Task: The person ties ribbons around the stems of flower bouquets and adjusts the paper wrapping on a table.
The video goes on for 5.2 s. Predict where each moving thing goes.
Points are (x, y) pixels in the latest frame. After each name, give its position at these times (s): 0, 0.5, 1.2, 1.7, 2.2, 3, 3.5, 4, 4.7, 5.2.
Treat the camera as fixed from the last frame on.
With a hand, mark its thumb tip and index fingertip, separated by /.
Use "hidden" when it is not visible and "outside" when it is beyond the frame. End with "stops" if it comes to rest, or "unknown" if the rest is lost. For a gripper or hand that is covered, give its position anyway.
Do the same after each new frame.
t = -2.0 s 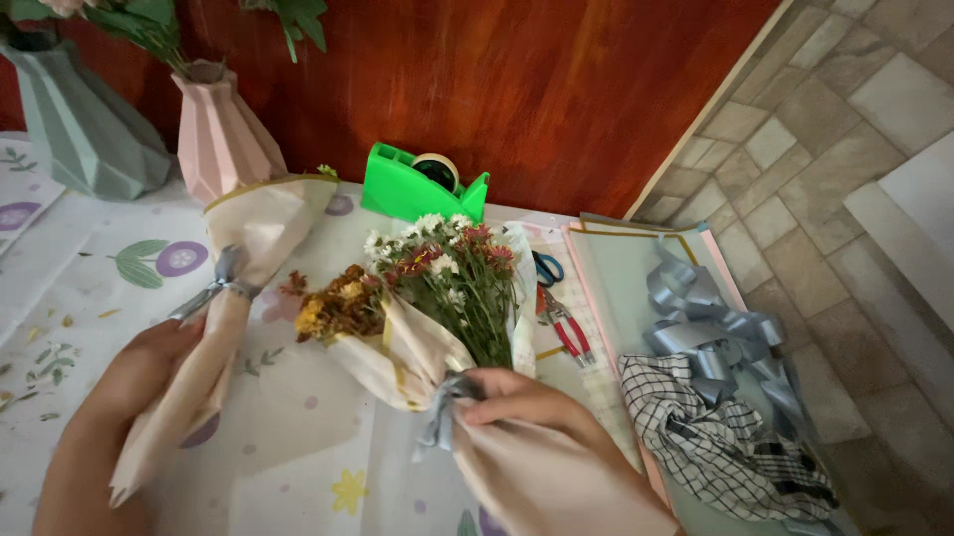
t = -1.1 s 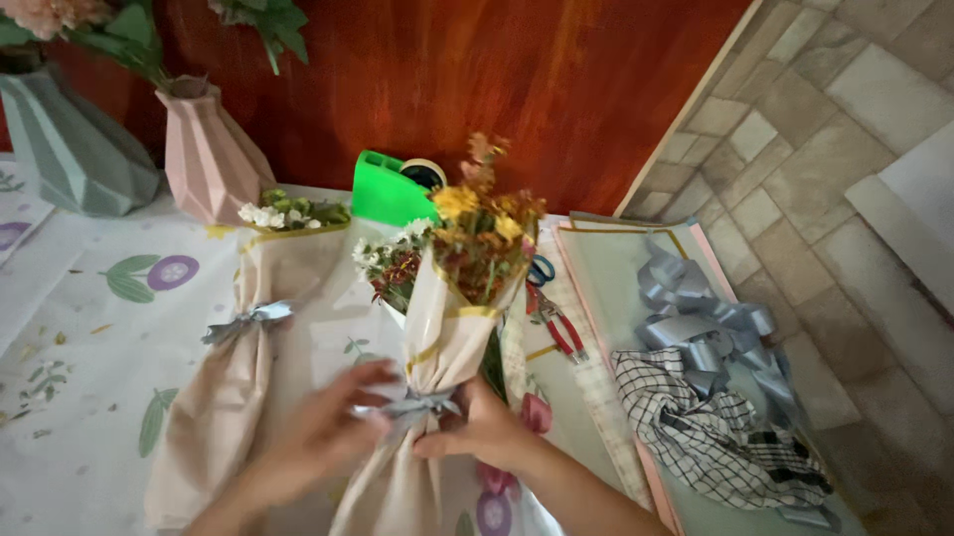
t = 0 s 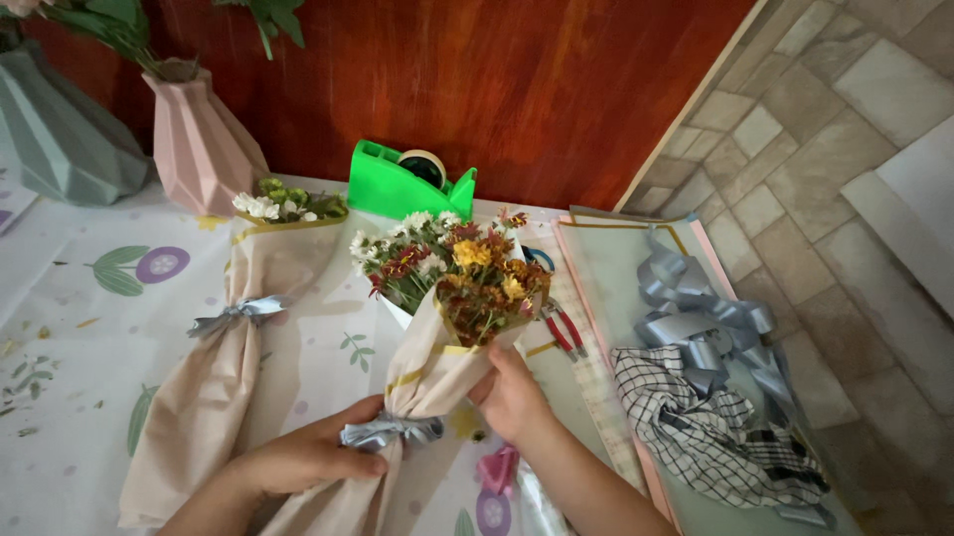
left hand: (383, 467)/(409, 403) (371, 487)/(407, 447) (378, 489)/(417, 432) (377, 489)/(413, 428) (381, 490)/(412, 434) (380, 485)/(413, 432) stops
right hand: (490, 350)/(473, 329) (467, 374)/(466, 336) (521, 330)/(479, 318) (507, 351)/(514, 363) (514, 359)/(505, 362) (513, 361)/(498, 359) stops

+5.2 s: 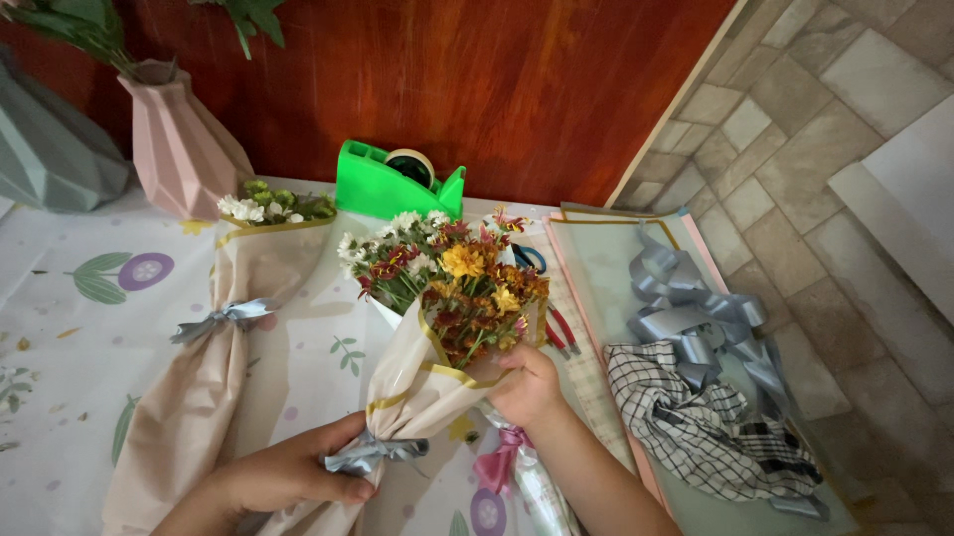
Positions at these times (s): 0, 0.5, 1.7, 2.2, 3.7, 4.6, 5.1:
beige-wrapped bouquet of yellow and orange flowers: (413, 396) (413, 395) (412, 395) (413, 395) (324, 334) (303, 330) (298, 325)
white-wrapped bouquet with pink ribbon: (396, 280) (396, 280) (396, 280) (396, 280) (396, 280) (460, 341) (475, 337)
left hand: (369, 492)/(404, 432) (370, 494)/(403, 436) (370, 492)/(405, 435) (371, 491)/(406, 434) (327, 403)/(337, 365) (314, 383)/(306, 371) (309, 373)/(309, 346)
right hand: (503, 361)/(487, 368) (504, 361)/(489, 369) (505, 364)/(492, 370) (504, 363)/(487, 365) (455, 352)/(482, 302) (481, 340)/(491, 304) (495, 358)/(492, 327)

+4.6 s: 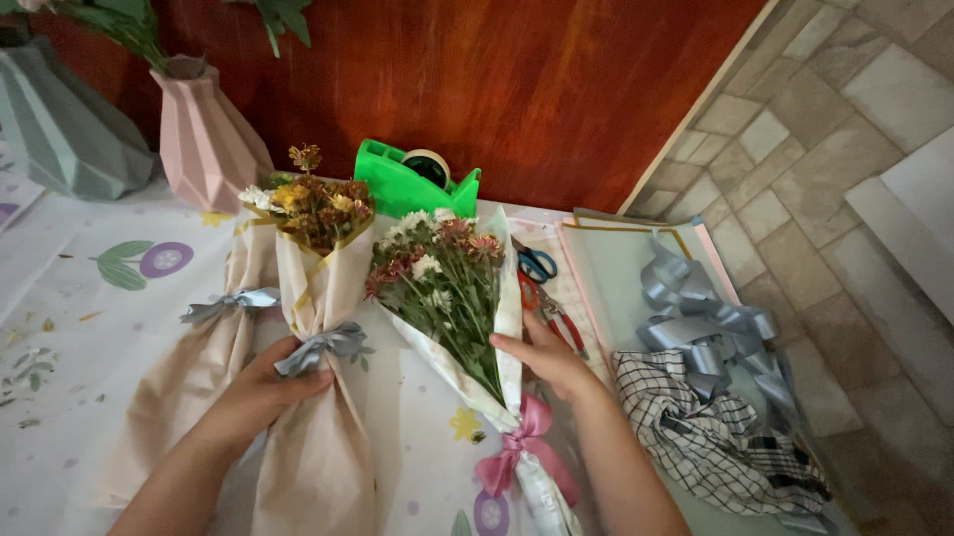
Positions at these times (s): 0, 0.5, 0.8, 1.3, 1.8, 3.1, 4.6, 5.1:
beige-wrapped bouquet of yellow and orange flowers: (320, 320) (311, 316) (314, 322) (334, 334) (343, 340) stops
white-wrapped bouquet with pink ribbon: (471, 339) (486, 336) (496, 323) (535, 306) (460, 342) (439, 353) (444, 347) (440, 346)
left hand: (327, 373)/(320, 362) (322, 364)/(323, 338) (325, 367)/(327, 349) (334, 377)/(334, 373) (446, 387)/(457, 354) (430, 364)/(424, 355) (449, 387)/(445, 366) (447, 376)/(438, 363)
right hand: (492, 338)/(503, 304) (505, 358)/(503, 328) (521, 348)/(513, 331) (558, 325)/(542, 327) (503, 376)/(453, 355) (477, 351)/(475, 328) (460, 399)/(471, 397) (482, 396)/(463, 375)

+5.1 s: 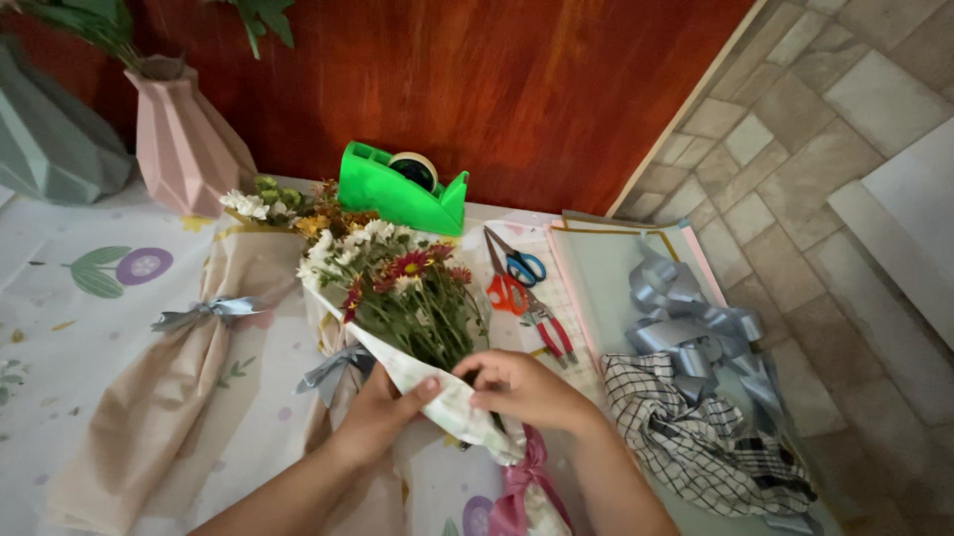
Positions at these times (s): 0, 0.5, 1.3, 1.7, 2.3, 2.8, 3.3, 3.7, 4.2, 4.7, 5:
white-wrapped bouquet with pink ribbon: (429, 350) (433, 351) (427, 356) (430, 359) (437, 360) (452, 375) (459, 383) (464, 390) (464, 388) (473, 395) (471, 395)
left hand: (436, 381)/(427, 368) (447, 410)/(430, 348) (428, 388)/(415, 345) (428, 397)/(419, 350) (360, 343)/(390, 331) (390, 361)/(373, 312) (372, 343)/(376, 322) (387, 369)/(373, 331) (403, 366)/(384, 363) (498, 356)/(484, 304) (500, 341)/(472, 304)
right hand: (471, 401)/(453, 379) (483, 359)/(490, 349) (480, 381)/(496, 290) (502, 318)/(494, 311) (497, 338)/(487, 316) (507, 353)/(508, 337) (514, 315)/(508, 314) (509, 338)/(505, 319) (495, 334)/(493, 310) (502, 317)/(497, 304) (505, 320)/(500, 308)

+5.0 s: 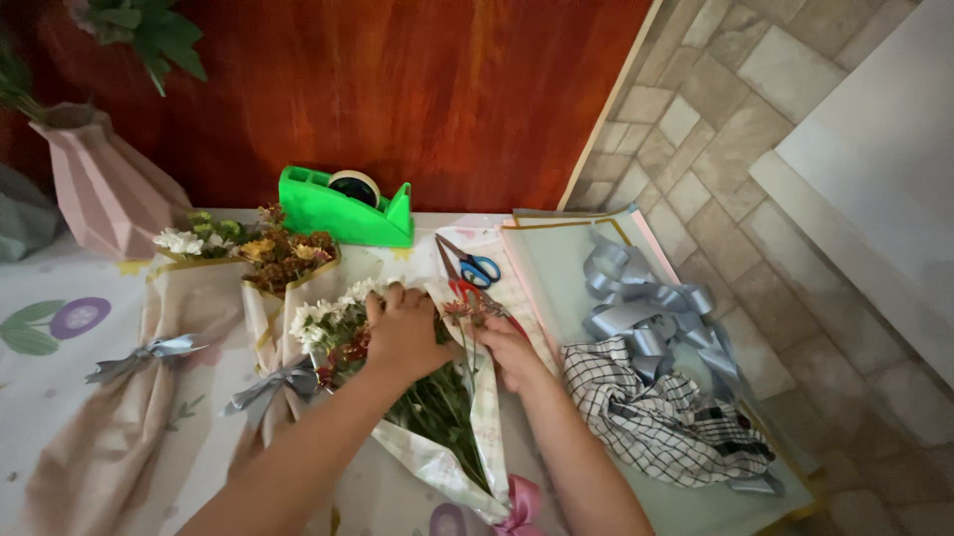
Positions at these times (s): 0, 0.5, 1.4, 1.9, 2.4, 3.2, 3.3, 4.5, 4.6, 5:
left hand: (457, 348)/(426, 314) (451, 336)/(425, 303) (460, 321)/(429, 282) (435, 308)/(413, 283) (437, 317)/(417, 295) (449, 349)/(410, 280) (443, 350)/(407, 272) (474, 409)/(446, 352) (460, 428)/(436, 371) (441, 448)/(441, 408)
right hand: (462, 327)/(457, 315) (462, 334)/(463, 318) (472, 324)/(476, 303) (472, 322)/(462, 302) (461, 325)/(476, 298) (451, 344)/(470, 310) (451, 342)/(470, 308) (475, 365)/(458, 302) (471, 336)/(463, 304) (459, 346)/(463, 297)

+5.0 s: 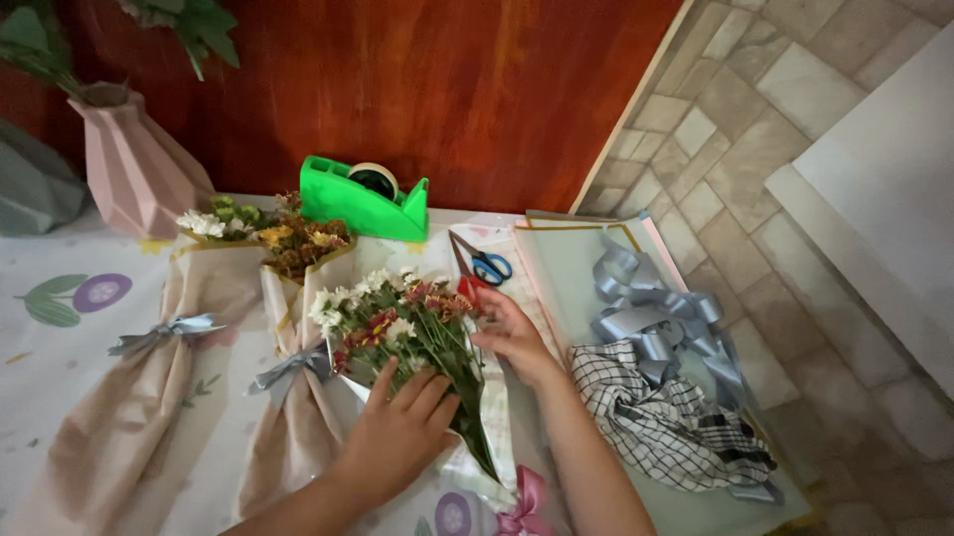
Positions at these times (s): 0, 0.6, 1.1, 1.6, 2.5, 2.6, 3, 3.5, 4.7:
white-wrapped bouquet with pink ribbon: (444, 378) (440, 383) (431, 385) (429, 391) (430, 402) (429, 403) (433, 407) (432, 410) (433, 386)
left hand: (452, 439)/(453, 399) (363, 398)/(366, 411) (355, 392)/(359, 402) (355, 383)/(351, 396) (462, 385)/(485, 380) (450, 382)/(474, 388) (438, 379)/(448, 383) (460, 379)/(473, 375) (379, 408)/(380, 385)
right hand: (472, 340)/(477, 292) (465, 361)/(472, 289) (428, 487)/(457, 458) (463, 491)/(459, 482) (481, 398)/(490, 381) (482, 400)/(489, 383) (489, 403)/(501, 382) (477, 405)/(484, 380) (464, 340)/(482, 308)

